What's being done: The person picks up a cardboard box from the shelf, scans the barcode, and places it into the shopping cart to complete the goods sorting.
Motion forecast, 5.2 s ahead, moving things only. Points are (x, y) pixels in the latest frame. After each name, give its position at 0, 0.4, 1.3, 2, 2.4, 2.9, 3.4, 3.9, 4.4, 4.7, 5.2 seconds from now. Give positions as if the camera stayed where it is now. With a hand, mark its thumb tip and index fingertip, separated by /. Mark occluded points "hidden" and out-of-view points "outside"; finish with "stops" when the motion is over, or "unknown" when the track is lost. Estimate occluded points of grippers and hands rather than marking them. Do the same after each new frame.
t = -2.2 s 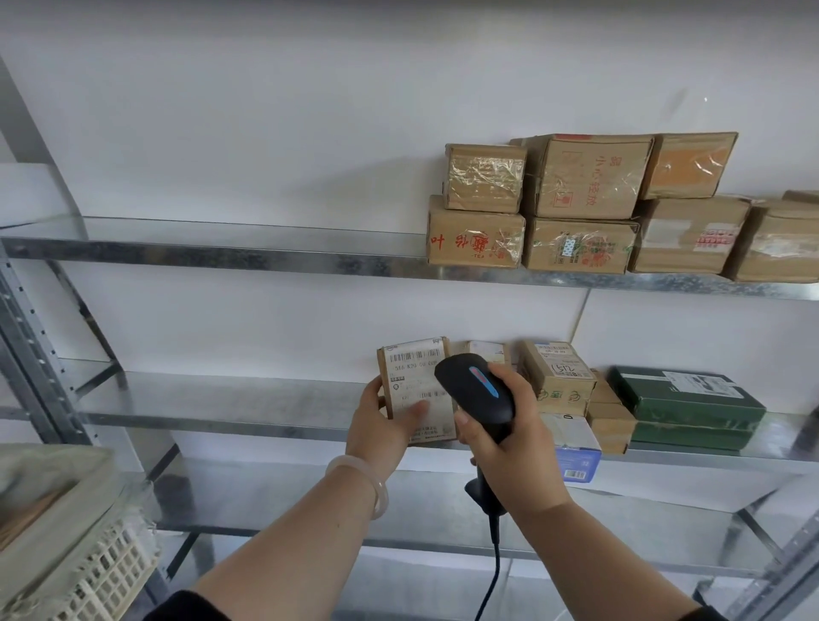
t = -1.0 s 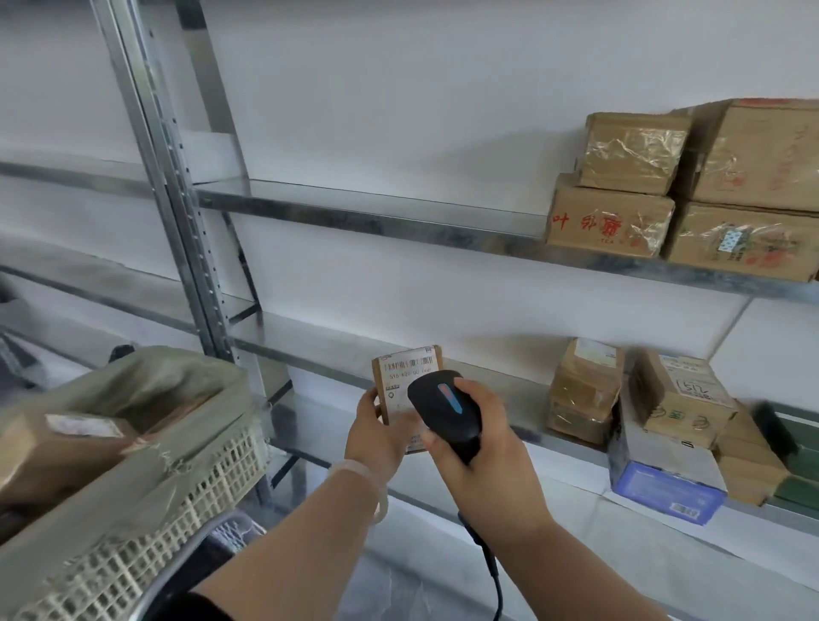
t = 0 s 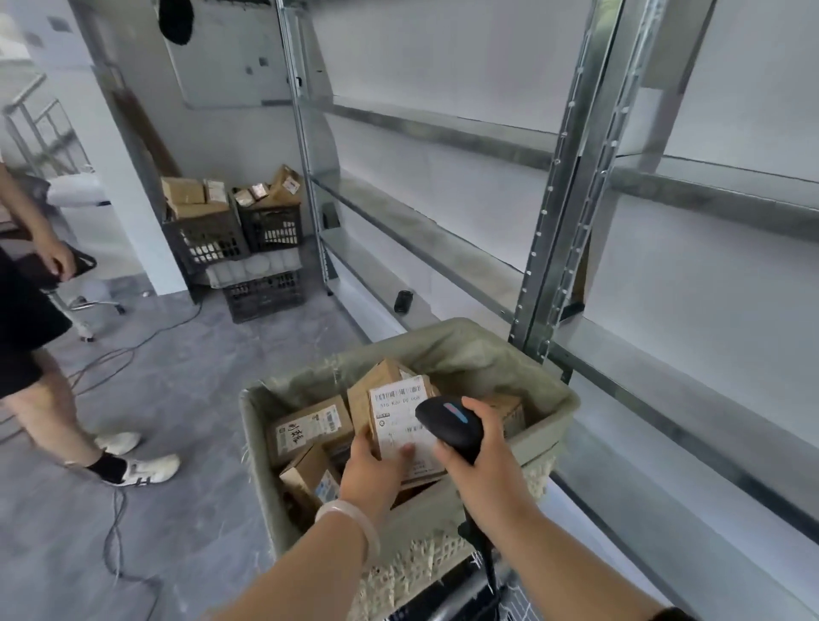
black barcode scanner: (452, 426) (412, 421) outside hidden hidden hidden outside hidden hidden hidden outside
small box with white barcode label: (403, 429) (375, 468) hidden hidden hidden hidden hidden hidden hidden hidden hidden
left hand: (405, 439)/(369, 420) (369, 445)/(344, 420) outside unknown
right hand: (436, 443)/(461, 398) (400, 438)/(419, 397) outside unknown

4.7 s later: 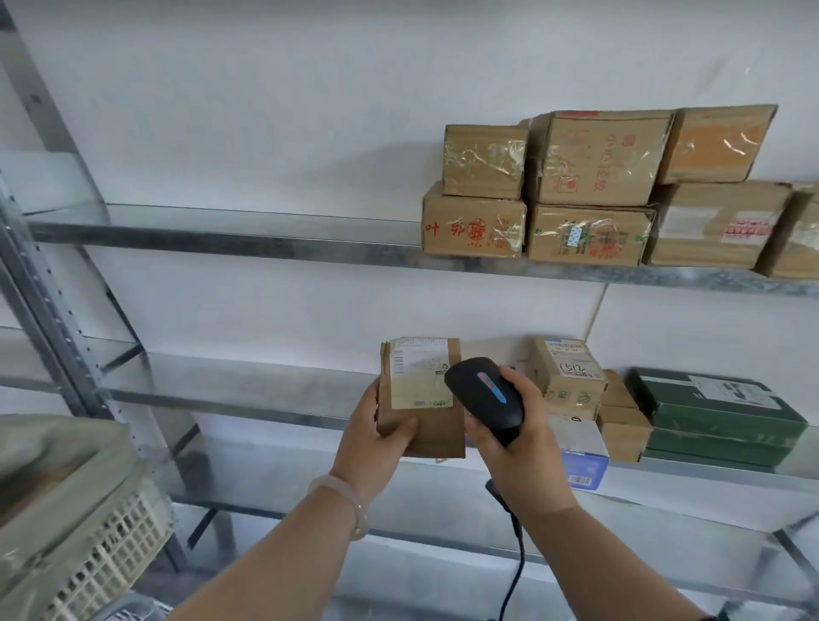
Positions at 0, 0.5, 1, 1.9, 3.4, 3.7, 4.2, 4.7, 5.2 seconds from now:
black barcode scanner: (486, 397) (321, 424) (217, 433) outside (197, 385) (384, 389) (533, 398) (628, 359) (619, 368)
brown box with pale yellow label: (421, 397) (305, 440) (227, 461) outside outside stops
left hand: (417, 413)/(402, 377) (291, 449)/(282, 409) (200, 476)/(193, 435) outside (169, 410)/(153, 378) (339, 398)/(332, 363) (475, 401)/(465, 373) (559, 365)/(544, 349) (561, 370)/(558, 355)
right hand: (466, 421)/(497, 373) (317, 459)/(316, 396) (216, 465)/(208, 405) outside (185, 405)/(204, 363) (369, 402)/(396, 368) (516, 408)/(544, 382) (611, 361)/(642, 346) (602, 368)/(631, 356)

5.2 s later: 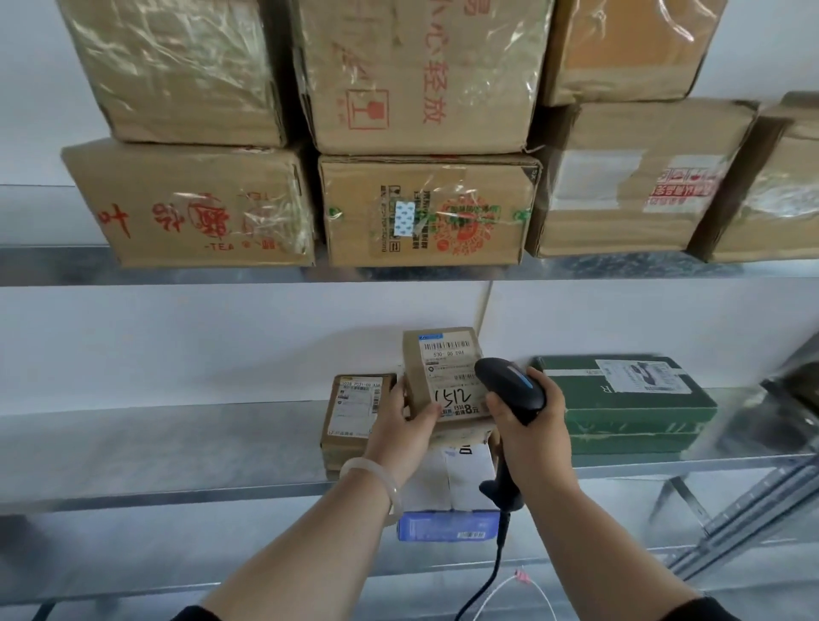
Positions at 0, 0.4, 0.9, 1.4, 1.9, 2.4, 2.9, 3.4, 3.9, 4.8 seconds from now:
black barcode scanner: (512, 389) (424, 426) (123, 508) outside outside hidden hidden outside outside outside
cardboard box marked 2151: (447, 379) (350, 401) (56, 482) outside outside outside hidden outside outside outside
left hand: (438, 400)/(434, 377) (342, 437)/(334, 402) (44, 519)/(3, 471) outside outside outside unknown
right hand: (490, 394)/(527, 369) (397, 448)/(439, 400) (99, 550)/(134, 471) outside unknown

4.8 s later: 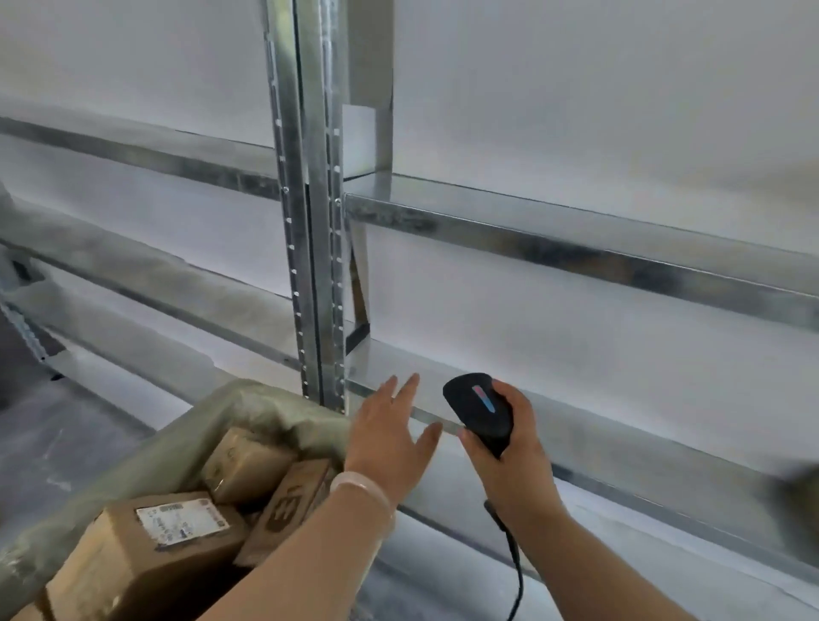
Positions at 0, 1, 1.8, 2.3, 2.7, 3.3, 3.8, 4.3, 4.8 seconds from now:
black barcode scanner: (480, 410) outside outside outside outside outside outside outside outside
left hand: (438, 415)/(410, 365) outside outside outside outside outside outside outside outside

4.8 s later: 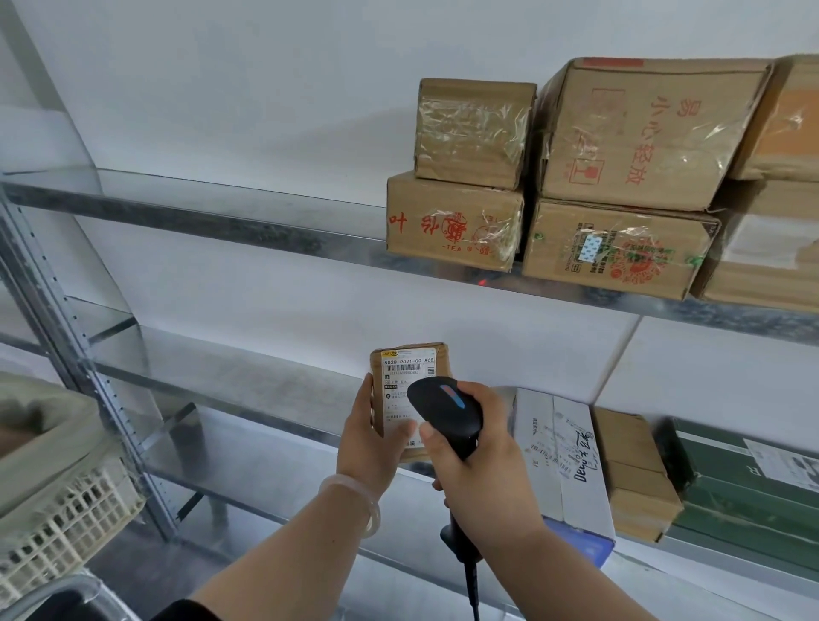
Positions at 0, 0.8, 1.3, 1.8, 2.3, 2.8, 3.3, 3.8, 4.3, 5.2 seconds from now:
black barcode scanner: (447, 412) (67, 384) outside outside outside (82, 338) (299, 291) (516, 120) (526, 49) (511, 142)
flat brown box with yellow-cornered white label: (408, 396) (76, 402) outside outside outside outside stops
taped cardboard box marked 7786: (473, 133) (473, 133) (473, 133) (473, 133) (473, 133) (473, 133) (473, 133) (473, 133) (475, 132) (429, 126)
left hand: (409, 421)/(373, 373) (24, 419)/outside outside outside outside (72, 353)/(74, 318) (287, 297)/(289, 246) (421, 156)/(406, 90) (466, 129)/(451, 70) (400, 180)/(359, 76)
right hand: (426, 430)/(453, 392) (56, 414)/(61, 359) outside outside outside (67, 359)/(89, 320) (278, 306)/(312, 261) (488, 144)/(547, 69) (494, 67)/outside (465, 187)/(552, 84)

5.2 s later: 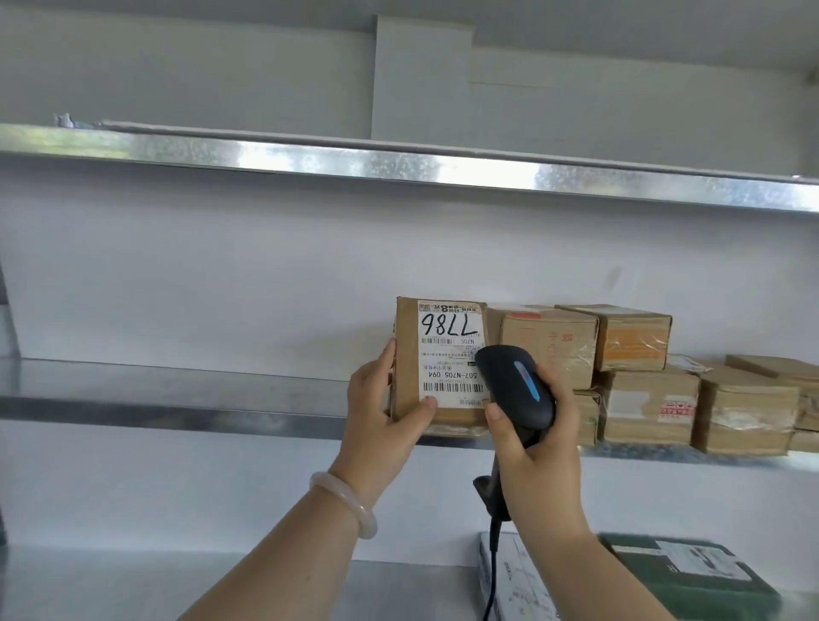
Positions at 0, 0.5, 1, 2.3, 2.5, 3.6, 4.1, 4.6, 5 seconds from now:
black barcode scanner: (516, 391) (536, 509) (494, 612) outside outside outside (57, 591) (415, 545) (509, 508)
taped cardboard box marked 7786: (442, 361) (450, 479) (396, 570) outside outside hidden outside hidden hidden
left hand: (431, 398)/(399, 336) (427, 494)/(412, 448) (361, 574)/(342, 528) outside outside outside (3, 612)/(3, 556) (369, 539)/(354, 486) (455, 496)/(431, 446)
right hand: (488, 410)/(535, 369) (507, 538)/(556, 487) outside/(505, 589) outside outside outside (35, 620)/(73, 558) (393, 572)/(429, 515) (489, 532)/(523, 479)

